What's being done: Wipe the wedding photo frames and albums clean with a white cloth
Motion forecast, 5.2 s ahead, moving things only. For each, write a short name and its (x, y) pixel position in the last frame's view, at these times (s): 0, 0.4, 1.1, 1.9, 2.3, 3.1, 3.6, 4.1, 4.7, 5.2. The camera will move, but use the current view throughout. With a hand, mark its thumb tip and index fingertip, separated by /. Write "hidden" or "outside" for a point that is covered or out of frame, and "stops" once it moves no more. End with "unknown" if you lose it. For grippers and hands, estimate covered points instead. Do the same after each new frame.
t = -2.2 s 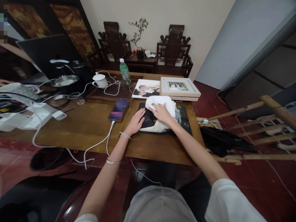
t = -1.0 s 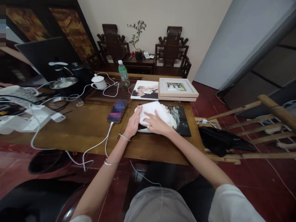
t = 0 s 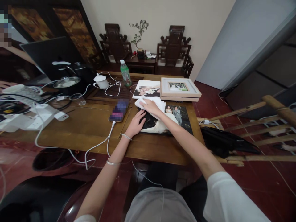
white cloth: (151, 104) (173, 106) (184, 131) (180, 133) (172, 117) (164, 126) (158, 116) (186, 126) (175, 126) (179, 122)
black wedding photo album: (165, 119) (165, 119) (165, 119) (165, 119) (165, 119) (165, 119) (165, 119) (163, 120) (155, 126) (150, 132)
left hand: (146, 118)/(147, 113) (146, 118)/(147, 112) (146, 118)/(147, 112) (146, 118)/(147, 112) (145, 118)/(147, 112) (146, 118)/(147, 112) (142, 114)/(145, 107) (144, 114)/(144, 106) (126, 115)/(133, 117) (135, 144)/(134, 142)
right hand: (141, 102)/(140, 101) (166, 104)/(164, 107) (178, 140)/(175, 142) (174, 143)/(169, 143) (164, 121)/(162, 122) (161, 138)/(157, 139) (149, 126)/(145, 124) (179, 136)/(177, 136) (170, 139)/(167, 143) (190, 134)/(188, 141)

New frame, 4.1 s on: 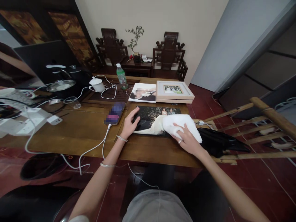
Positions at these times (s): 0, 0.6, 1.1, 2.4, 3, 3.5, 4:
white cloth: (181, 128) (170, 128) (174, 125) (184, 130) stops
black wedding photo album: (158, 121) (150, 128) (145, 134) (136, 121) (137, 108) (140, 103) (142, 100)
white wedding photo album: (143, 93) (143, 93) (143, 93) (142, 91) (141, 86) (140, 87) (142, 90)
left hand: (140, 117)/(140, 109) (122, 117)/(128, 120) (130, 146)/(130, 145) (129, 141)/(125, 138) (133, 124)/(129, 120) (139, 108)/(136, 110) (141, 99)/(142, 100)
right hand: (174, 137)/(172, 137) (165, 140)/(162, 145) (184, 135)/(182, 141) (149, 99)/(148, 95) (154, 90)/(148, 88) (151, 93)/(147, 90) (149, 97)/(146, 94)

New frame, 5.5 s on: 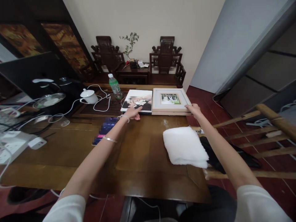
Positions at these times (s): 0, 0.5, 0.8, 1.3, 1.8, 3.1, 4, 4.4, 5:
white cloth: (185, 146) (185, 146) (185, 146) (185, 146) (192, 143) (183, 142) (179, 131) (154, 117) (186, 137)
pale frame with green garden wedding photo: (170, 99) (170, 99) (174, 92) (149, 112) (147, 141) (155, 141) stops
left hand: (142, 107)/(140, 116) (156, 104)/(155, 103) (157, 98)/(155, 100) (122, 123)/(129, 121) (116, 154)/(123, 152) (135, 145)/(133, 133) (139, 142)/(143, 133) (135, 144)/(144, 136) (135, 143)/(143, 136)
right hand: (185, 106)/(187, 107) (185, 103)/(188, 101) (194, 100)/(195, 101) (191, 154)/(194, 144) (182, 155)/(178, 152) (186, 163)/(174, 155) (179, 145)/(167, 137) (150, 128)/(144, 128) (186, 153)/(174, 149)

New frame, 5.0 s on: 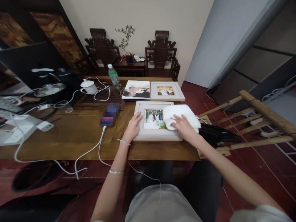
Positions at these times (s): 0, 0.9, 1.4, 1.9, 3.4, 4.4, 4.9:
white cloth: (181, 118) (182, 126) (172, 108) (172, 123) (169, 116) (166, 122) (169, 114)
left hand: (138, 123)/(144, 117) (143, 123)/(144, 115) (142, 122)/(144, 116) (140, 121)/(143, 115) (137, 123)/(144, 116) (141, 122)/(143, 115) (141, 121)/(143, 115)
right hand: (181, 127)/(171, 126) (182, 137)/(170, 133) (172, 116)/(162, 110) (172, 133)/(160, 130) (169, 126)/(159, 121) (167, 133)/(155, 129) (167, 122)/(158, 119)

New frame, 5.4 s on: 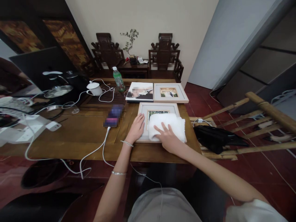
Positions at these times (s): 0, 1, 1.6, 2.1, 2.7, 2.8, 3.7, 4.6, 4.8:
white cloth: (167, 128) (178, 128) (161, 128) (190, 125) (187, 120) (190, 128) (172, 107) (173, 109) (171, 107)
right hand: (165, 139)/(155, 136) (175, 138)/(168, 140) (152, 138)/(151, 139) (189, 135)/(179, 135) (185, 130)/(176, 129) (190, 140)/(178, 138) (170, 115)/(162, 112) (171, 117)/(162, 113) (167, 116)/(161, 113)

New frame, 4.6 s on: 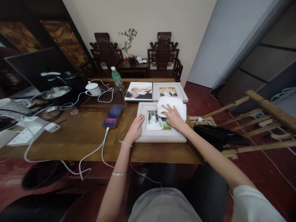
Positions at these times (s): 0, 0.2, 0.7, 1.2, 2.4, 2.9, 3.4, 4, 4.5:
white cloth: (172, 109) (170, 107) (170, 134) (172, 104) (170, 106) (162, 132) (156, 107) (175, 104) (190, 126)
left hand: (141, 124)/(147, 117) (141, 124)/(147, 117) (142, 124)/(147, 117) (142, 124)/(147, 118) (143, 123)/(147, 117) (145, 122)/(146, 116) (144, 123)/(143, 112) (140, 124)/(146, 115) (140, 124)/(146, 117)
right hand: (170, 117)/(161, 113) (167, 115)/(160, 113) (171, 148)/(159, 147) (166, 111)/(161, 107) (166, 115)/(159, 112) (158, 147)/(149, 145) (149, 116)/(145, 115) (168, 111)/(164, 111) (190, 138)/(180, 140)

